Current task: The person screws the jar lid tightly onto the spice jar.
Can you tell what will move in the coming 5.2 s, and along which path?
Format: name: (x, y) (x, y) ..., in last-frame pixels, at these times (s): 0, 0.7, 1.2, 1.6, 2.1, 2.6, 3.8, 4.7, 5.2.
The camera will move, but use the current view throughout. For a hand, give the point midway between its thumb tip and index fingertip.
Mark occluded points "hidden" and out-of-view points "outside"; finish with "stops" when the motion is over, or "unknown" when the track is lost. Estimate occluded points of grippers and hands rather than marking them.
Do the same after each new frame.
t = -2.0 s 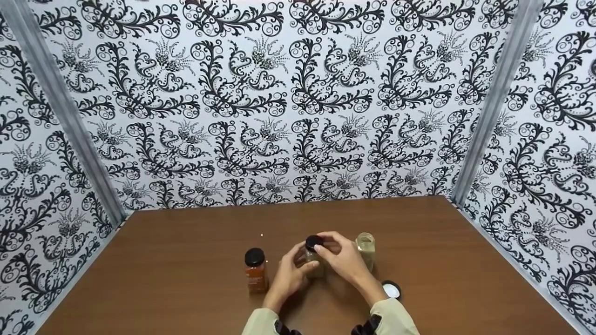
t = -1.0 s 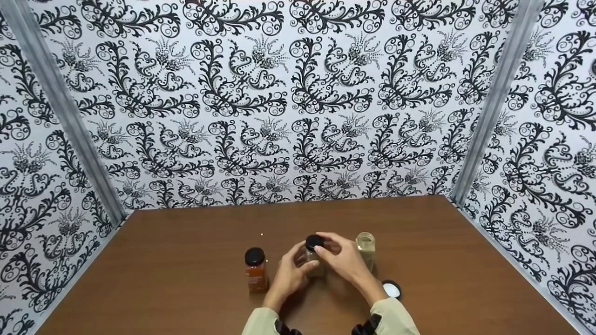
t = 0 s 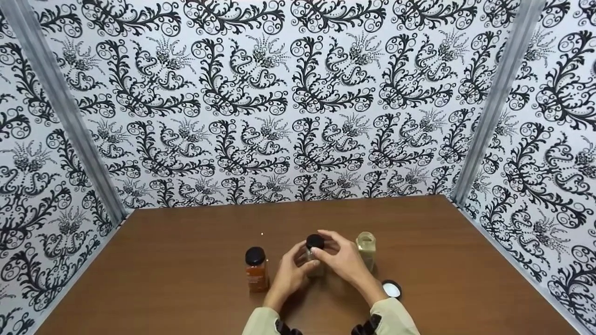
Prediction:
left hand: (317, 254) (317, 254) (317, 254) (317, 254) (317, 253) (321, 252) (319, 237) (348, 232) (360, 242)
right hand: (316, 243) (315, 242) (315, 244) (315, 244) (314, 245) (315, 245) (331, 227) (370, 229) (383, 249)

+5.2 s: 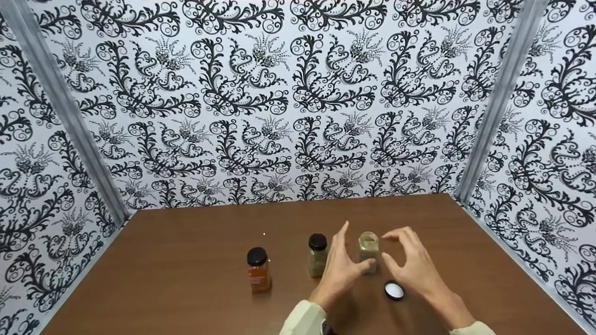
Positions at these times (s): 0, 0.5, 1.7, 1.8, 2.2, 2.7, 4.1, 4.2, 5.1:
black jar lid with white liner: (394, 290) (394, 290) (392, 290) (391, 289) (391, 283) (391, 253) (372, 231) (371, 231) (369, 237)
left hand: (362, 242) (366, 245) (376, 251) stops
right hand: (385, 249) (386, 269) (385, 297) (385, 297) (387, 287) (386, 256) (373, 233) (373, 233) (372, 240)

